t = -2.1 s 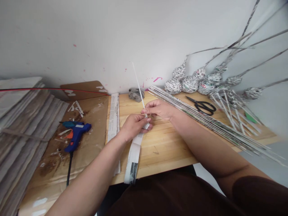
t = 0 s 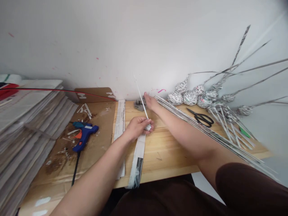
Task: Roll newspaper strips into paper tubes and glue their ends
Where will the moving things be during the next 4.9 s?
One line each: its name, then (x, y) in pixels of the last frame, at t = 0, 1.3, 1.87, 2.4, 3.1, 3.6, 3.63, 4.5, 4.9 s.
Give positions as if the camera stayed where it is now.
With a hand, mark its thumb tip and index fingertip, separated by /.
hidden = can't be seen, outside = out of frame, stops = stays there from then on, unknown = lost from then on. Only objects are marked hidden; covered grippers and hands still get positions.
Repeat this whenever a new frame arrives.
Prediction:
newspaper strip rolled into a tube: (148, 124) (153, 128) (153, 127) (153, 128) (154, 128) stops
left hand: (152, 120)/(153, 124) (158, 126)/(159, 130) (159, 127)/(159, 131) (159, 127)/(159, 131) (160, 128)/(158, 133) (161, 128)/(160, 134) stops
right hand: (144, 93)/(142, 100) (152, 116)/(147, 118) (151, 113)/(149, 115) (151, 117)/(148, 120) (152, 116)/(149, 118) (153, 114)/(154, 117) (154, 114)/(154, 117) (153, 116)/(152, 118) (152, 118)/(156, 120)

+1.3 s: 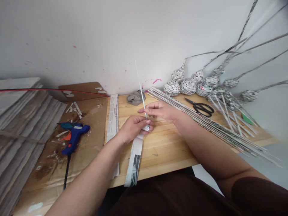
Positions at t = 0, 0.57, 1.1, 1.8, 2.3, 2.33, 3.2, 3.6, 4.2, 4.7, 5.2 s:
newspaper strip rolled into a tube: (147, 123) (147, 122) (147, 123) (148, 123) (150, 123) (150, 123) (150, 122) (150, 122) (149, 121) (149, 120) (150, 118)
right hand: (144, 110)/(140, 112) (143, 107)/(142, 109) (144, 112)/(141, 115) (144, 110)/(142, 113) (146, 108)/(148, 112) (146, 108)/(147, 112) (146, 110)/(146, 113) (145, 112)/(149, 114) (145, 115)/(145, 117) (145, 110)/(148, 112) (147, 102)/(146, 107)

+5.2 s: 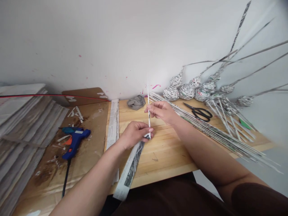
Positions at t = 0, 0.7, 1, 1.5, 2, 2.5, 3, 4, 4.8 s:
right hand: (147, 107)/(146, 112) (147, 110)/(147, 115) (147, 109)/(148, 115) (146, 112)/(147, 117) (146, 113)/(147, 116) (146, 116)/(144, 120) (146, 116)/(144, 119) (146, 120)/(150, 121) (145, 118)/(151, 118)

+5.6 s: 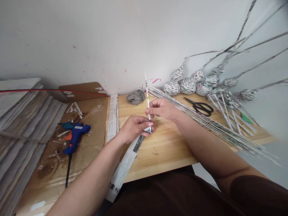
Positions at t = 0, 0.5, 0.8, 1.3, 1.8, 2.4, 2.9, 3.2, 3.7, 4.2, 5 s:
newspaper strip rolled into a tube: (149, 115) (149, 115) (149, 114) (149, 110) (149, 109) (150, 108) (148, 106) (148, 104) (147, 101) (148, 104) (154, 101)
right hand: (145, 112)/(149, 113) (146, 113)/(145, 115) (146, 113)/(147, 115) (147, 114)/(147, 117) (146, 112)/(145, 115) (145, 114)/(148, 114) (145, 114)/(147, 115) (144, 113)/(150, 114) (145, 107)/(147, 113) (132, 99)/(133, 96) (156, 114)/(147, 117)

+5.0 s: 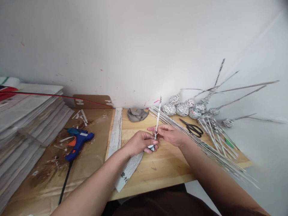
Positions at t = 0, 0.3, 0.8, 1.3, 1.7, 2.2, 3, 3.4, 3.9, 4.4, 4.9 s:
newspaper strip rolled into a tube: (158, 119) (163, 119) (164, 118) (165, 116) (165, 116) (154, 107) (140, 102) (150, 105) (173, 116) (174, 118) (172, 113)
left hand: (160, 142)/(159, 146) (161, 146)/(159, 149) (161, 146)/(159, 148) (160, 146)/(159, 147) (160, 146)/(159, 147) (157, 137)/(155, 136) (154, 131)/(151, 131) (157, 137)/(154, 135) (156, 141)/(158, 131) (142, 124)/(144, 127) (141, 114)/(140, 113)
right hand: (159, 130)/(151, 131) (158, 133)/(154, 134) (157, 133)/(160, 134) (158, 135)/(156, 134) (159, 133)/(155, 135) (155, 143)/(155, 133) (153, 135)/(153, 139) (158, 135)/(155, 132) (156, 138)/(156, 139) (157, 131)/(156, 131) (156, 133)/(155, 134)

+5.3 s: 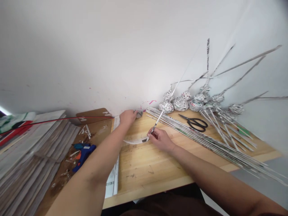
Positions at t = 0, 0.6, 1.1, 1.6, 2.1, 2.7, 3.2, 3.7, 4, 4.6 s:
newspaper strip rolled into a tube: (162, 112) (161, 112) (161, 113) (165, 118) (156, 119) (152, 121) (145, 130) (142, 137) stops
crumpled grey cloth: (138, 113) (140, 120) (140, 120) (135, 117) stops
left hand: (137, 111)/(133, 115) (140, 116)/(137, 118) (143, 114)/(141, 116) (144, 148)/(145, 144) (123, 127)/(124, 128) (117, 120)/(117, 124) (118, 121)/(119, 122) (119, 121)/(120, 122) (119, 121)/(119, 122) (122, 123)/(120, 125)
right hand: (149, 135)/(149, 136) (149, 135)/(149, 136) (148, 135)/(149, 136) (144, 134)/(145, 133) (130, 135)/(129, 129) (145, 126)/(144, 125) (144, 129)/(145, 129) (143, 135)/(143, 140) (141, 139)/(141, 142) (140, 138)/(142, 141)

